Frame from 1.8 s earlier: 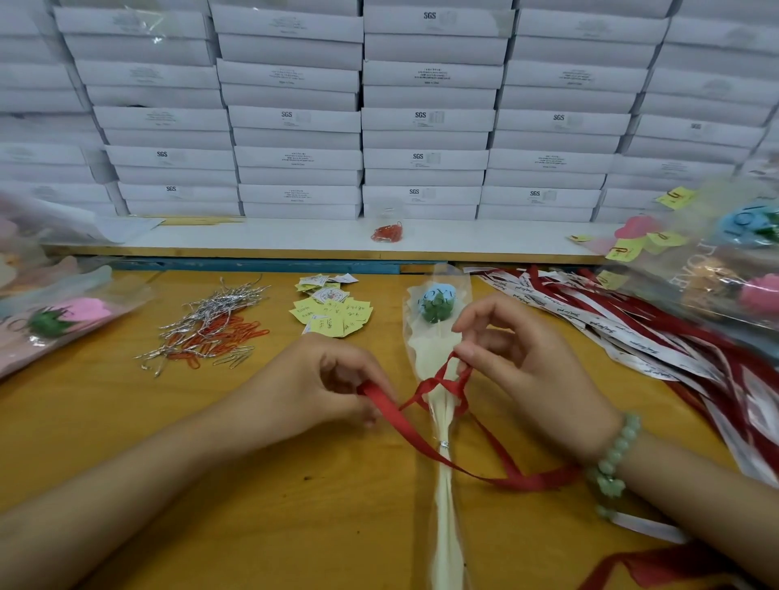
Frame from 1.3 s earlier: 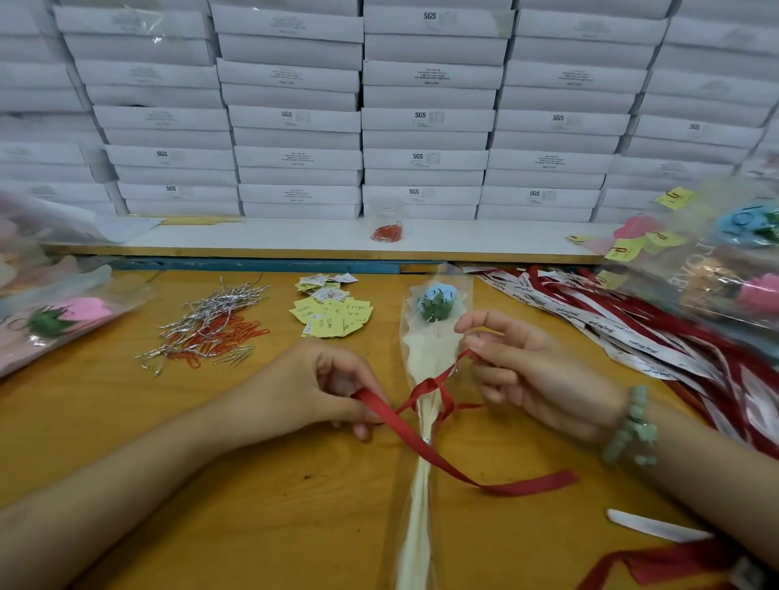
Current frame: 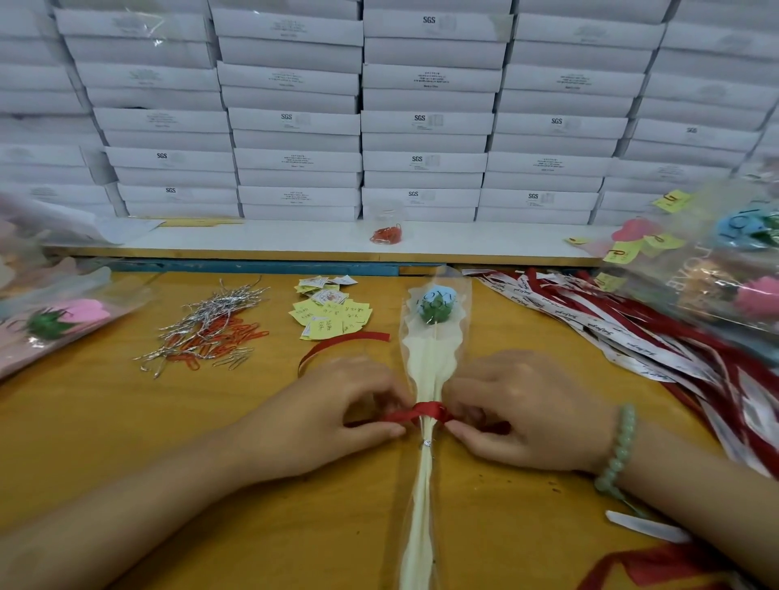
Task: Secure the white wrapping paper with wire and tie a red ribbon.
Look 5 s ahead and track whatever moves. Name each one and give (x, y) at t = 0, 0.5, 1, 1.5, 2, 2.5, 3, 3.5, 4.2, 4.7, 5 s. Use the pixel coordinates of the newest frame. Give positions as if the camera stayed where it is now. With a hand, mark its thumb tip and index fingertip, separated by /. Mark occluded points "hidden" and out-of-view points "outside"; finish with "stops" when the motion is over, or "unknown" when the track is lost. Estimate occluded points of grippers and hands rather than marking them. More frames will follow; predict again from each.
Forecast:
red ribbon: (427, 411) (423, 433) (415, 437) (418, 450) (420, 448) (422, 450) (413, 440) (419, 444) (415, 444) (415, 435) (418, 431)
left hand: (415, 429)/(420, 415) (420, 441)/(412, 469) (405, 438)/(385, 475) (390, 441)/(353, 469) (414, 504)/(371, 473) (395, 465)/(386, 473) (425, 380)/(445, 383) (423, 402)/(438, 421) (420, 403)/(426, 430) (423, 408)/(434, 429) (421, 401)/(446, 418)
right hand: (444, 422)/(462, 426) (438, 455)/(442, 445) (436, 461)/(442, 452) (465, 470)/(475, 464) (460, 463)/(472, 457) (458, 462)/(470, 459) (454, 436)/(462, 436) (427, 415)/(433, 400) (414, 444)/(426, 415) (437, 369)/(422, 370) (452, 343)/(429, 355)

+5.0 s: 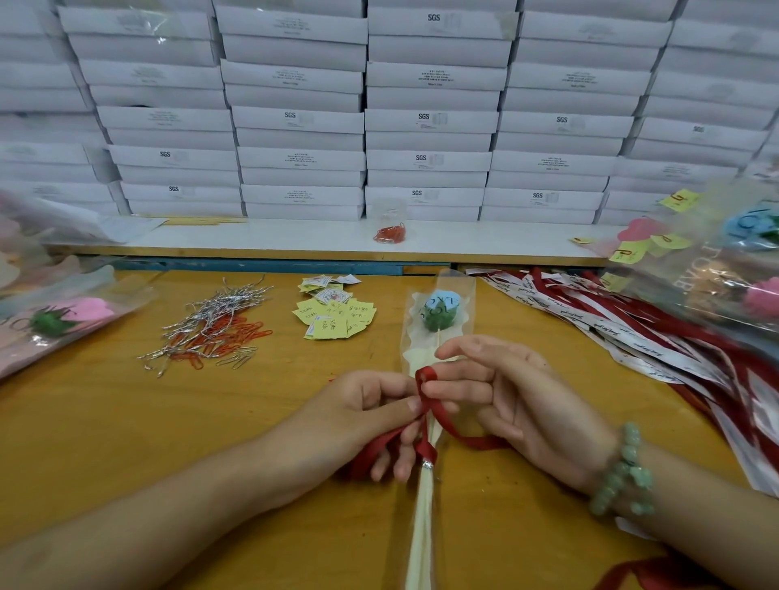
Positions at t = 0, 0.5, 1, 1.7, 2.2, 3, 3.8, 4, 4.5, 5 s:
blue rose in white wrapping: (431, 377) (428, 378) (427, 375) (426, 368) (428, 365) (440, 372) (444, 372) (442, 371) (442, 369) (448, 372)
red ribbon: (425, 432) (416, 430) (418, 422) (417, 413) (416, 408) (435, 413) (440, 411) (436, 408) (436, 413) (446, 419)
left hand: (428, 402)/(452, 419) (440, 395)/(421, 442) (418, 388)/(413, 429) (417, 376)/(426, 400) (421, 398)/(426, 382) (435, 421)/(441, 406) (431, 426)/(451, 417) (425, 420)/(448, 414) (420, 419)/(437, 418) (440, 444)/(445, 434)
right hand: (459, 343)/(436, 355) (442, 365)/(421, 370) (426, 394)/(425, 386) (424, 394)/(433, 404) (426, 392)/(432, 395) (429, 411)/(428, 385) (436, 407)/(425, 390) (432, 398)/(419, 386) (431, 393)/(434, 385) (458, 397)/(479, 381)

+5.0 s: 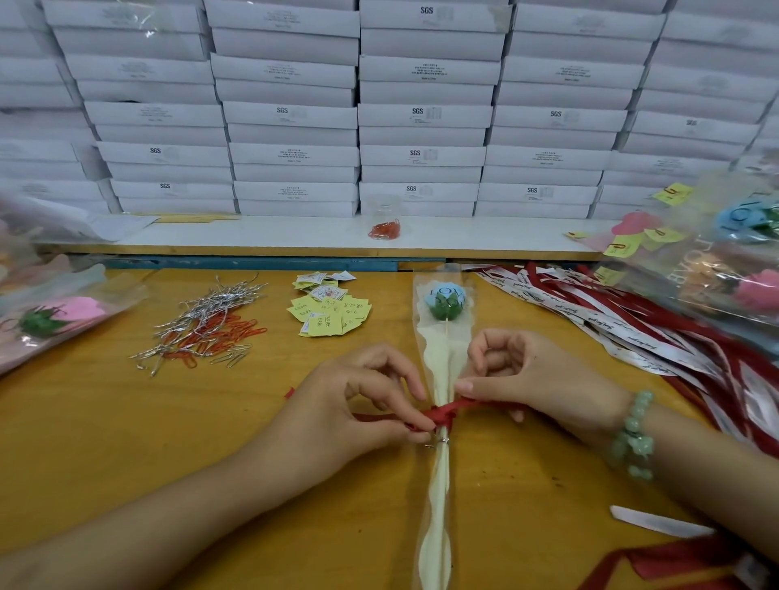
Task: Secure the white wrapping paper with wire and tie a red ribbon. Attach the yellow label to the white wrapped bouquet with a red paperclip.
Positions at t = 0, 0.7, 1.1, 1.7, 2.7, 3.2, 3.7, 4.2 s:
blue rose in white wrapping: (443, 367) (446, 372) (446, 386) (451, 492) (447, 529) (437, 527) stops
red ribbon: (442, 415) (440, 434) (441, 460) (323, 552) hidden hidden hidden hidden
yellow label: hidden hidden hidden hidden hidden (327, 325) (379, 315) (383, 344)
left hand: (435, 440)/(440, 429) (405, 467)/(415, 445) (418, 407)/(441, 408) (372, 332)/(383, 361) (306, 353)/(305, 348) (309, 359)/(335, 338) (335, 360)/(373, 311) (311, 319)/(334, 298)
right hand: (453, 392)/(474, 376) (479, 410)/(488, 399) (475, 342)/(455, 325) (471, 355)/(441, 366) (470, 361)/(447, 393) (443, 313)/(446, 342) (382, 302)/(382, 307) (385, 327)/(370, 315)

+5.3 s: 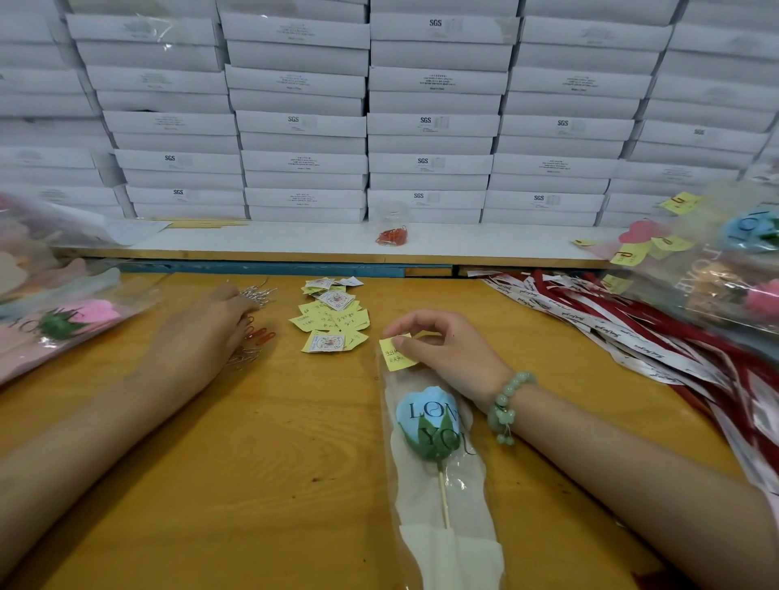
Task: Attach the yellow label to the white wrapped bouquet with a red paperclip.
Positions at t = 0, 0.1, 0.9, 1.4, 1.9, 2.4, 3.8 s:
blue rose in white wrapping: (447, 532) (447, 531) (437, 540) (427, 538) (424, 540) (420, 543) (417, 545)
yellow label: (398, 353) (399, 352) (394, 356) (387, 367) (386, 366) (385, 372) (386, 374)
red paperclip: hidden hidden (374, 334) (376, 352) (376, 359) (377, 363) (393, 342)
left hand: (246, 315)/(258, 302) (243, 311)/(257, 302) (369, 347)/(373, 348) (374, 348)/(378, 353) (371, 351)/(376, 353) (375, 355)/(376, 353) (380, 362)/(384, 347)
right hand: (390, 338)/(380, 337) (391, 339)/(381, 338) (382, 343)/(384, 328) (377, 352)/(372, 336) (385, 327)/(380, 321) (367, 355)/(373, 337) (392, 327)/(396, 325)

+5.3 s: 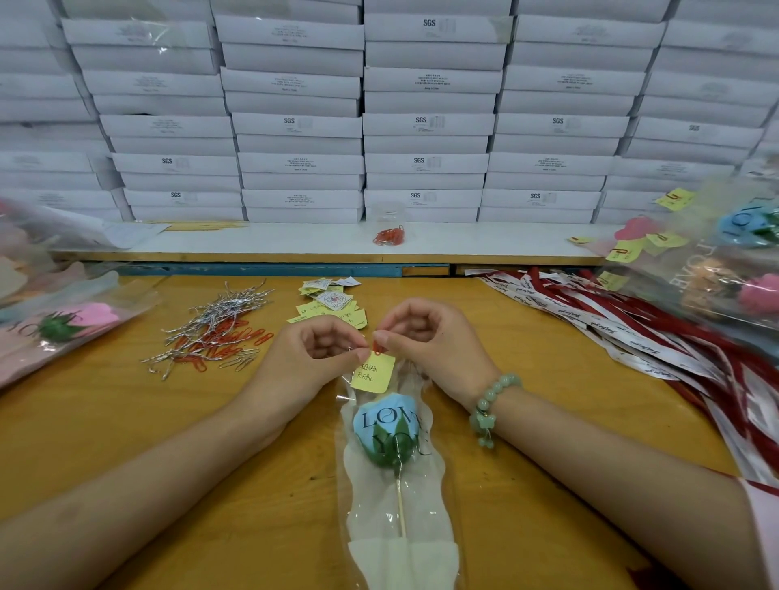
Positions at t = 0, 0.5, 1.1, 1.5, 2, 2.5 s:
blue rose in white wrapping: (403, 539) (404, 542) (403, 543) (400, 541) (398, 538) (424, 514)
yellow label: (372, 372) (377, 373) (373, 372) (370, 371) (367, 367) (389, 328)
red paperclip: (379, 348) (388, 338) (379, 341) (374, 349) (369, 350) (388, 316)
left hand: (373, 355)/(369, 348) (376, 356)/(375, 347) (371, 356)/(369, 348) (369, 354)/(367, 345) (366, 351)/(365, 340) (361, 330)/(364, 305)
right hand: (374, 336)/(378, 331) (386, 325)/(392, 322) (377, 328)/(381, 325) (373, 336)/(377, 331) (374, 338)/(371, 336) (393, 312)/(390, 330)

